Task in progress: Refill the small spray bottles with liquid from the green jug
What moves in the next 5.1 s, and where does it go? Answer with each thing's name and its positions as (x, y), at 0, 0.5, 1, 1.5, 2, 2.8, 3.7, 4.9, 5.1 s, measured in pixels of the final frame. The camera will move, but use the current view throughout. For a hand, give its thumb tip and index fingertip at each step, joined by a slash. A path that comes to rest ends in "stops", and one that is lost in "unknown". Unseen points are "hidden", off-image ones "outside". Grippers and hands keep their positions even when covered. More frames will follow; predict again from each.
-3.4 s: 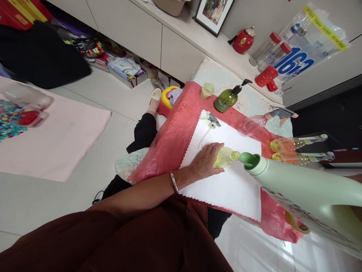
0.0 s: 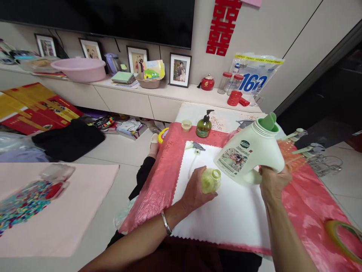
grey and green spray head: (196, 147) (196, 147) (196, 147) (196, 147) (193, 147) (247, 204) (306, 165) (235, 168) (233, 168)
left hand: (216, 196)/(206, 167) (219, 206)/(201, 165) (191, 180)/(189, 166) (193, 174)/(189, 163) (188, 175)/(187, 171) (208, 242)/(212, 240) (220, 183)/(218, 169) (217, 178)/(217, 169) (218, 177)/(217, 169)
right hand: (263, 163)/(266, 166) (262, 178)/(275, 171) (259, 214)/(266, 206) (238, 219)/(239, 211) (219, 221)/(218, 212) (242, 218)/(222, 201) (261, 165)/(263, 154) (220, 174)/(221, 164) (218, 175)/(222, 163)

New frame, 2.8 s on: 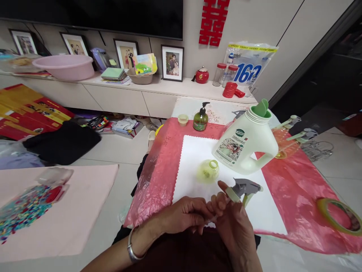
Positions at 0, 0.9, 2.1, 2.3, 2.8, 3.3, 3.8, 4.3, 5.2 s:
grey and green spray head: (244, 189) (299, 148) (233, 157) (230, 158) (227, 158) (225, 157) (223, 159) (221, 159) (220, 161)
left hand: (210, 227)/(213, 225) (219, 172)/(216, 159) (216, 168)/(215, 160) (216, 167)/(215, 160) (217, 167)/(216, 159) (215, 166)/(216, 159) (209, 165)/(210, 157) (217, 167)/(212, 160) (216, 165)/(213, 160)
right hand: (240, 202)/(222, 188) (257, 150)/(259, 140) (218, 164)/(219, 154) (216, 165)/(219, 154) (216, 166)/(217, 158) (213, 166)/(215, 156) (212, 167)/(213, 156) (210, 167)/(212, 161) unknown

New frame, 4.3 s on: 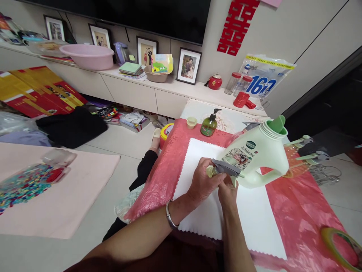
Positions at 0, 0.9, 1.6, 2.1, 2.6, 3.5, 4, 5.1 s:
yellow clear spray bottle: (212, 173) (213, 178) (211, 182) (211, 182) (211, 182) (210, 180) stops
grey and green spray head: (226, 168) (225, 170) (223, 171) (222, 170) (219, 167) stops
left hand: (222, 176)/(218, 168) (223, 174)/(219, 168) (220, 172)/(218, 167) (219, 169)/(215, 168) (218, 170)/(214, 164) (215, 166)/(213, 166) (218, 177)/(217, 169) (221, 175)/(213, 168)

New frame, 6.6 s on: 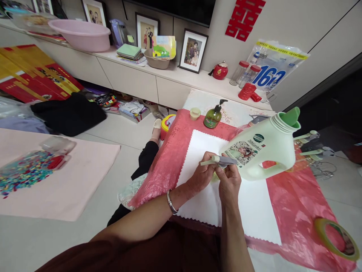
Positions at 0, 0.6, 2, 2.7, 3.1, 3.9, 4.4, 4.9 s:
yellow clear spray bottle: (215, 175) (215, 174) (214, 173) (219, 168) (219, 168) (227, 173) (225, 172) (224, 169)
grey and green spray head: (222, 160) (222, 159) (222, 160) (250, 159) (253, 159) (283, 165) (275, 170) (273, 165)
left hand: (219, 160)/(218, 162) (218, 159)/(217, 161) (217, 160)/(216, 157) (207, 159)/(217, 158) (208, 165)/(221, 159) (207, 168)/(223, 166) (210, 178)/(219, 163) (212, 177)/(217, 161)
right hand: (218, 168)/(222, 160) (217, 167)/(223, 160) (216, 166)/(222, 161) (242, 165)/(243, 156) (240, 163)/(244, 155) (267, 170)/(255, 157) (251, 171)/(250, 158) (220, 180)/(239, 157)

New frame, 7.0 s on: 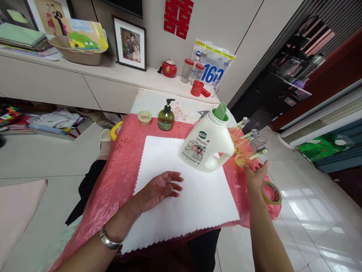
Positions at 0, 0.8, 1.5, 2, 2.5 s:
pink clear spray bottle: hidden hidden (194, 128) (192, 125) (189, 121)
grey and pink spray head: (204, 114) (204, 114) (204, 114) (209, 112) (195, 102)
left hand: (172, 187)/(179, 176) (172, 164)/(171, 154) (198, 126)/(192, 116) (210, 114)/(210, 113) (202, 118)/(198, 117)
right hand: (249, 159)/(262, 159) (224, 174)/(232, 168) unknown

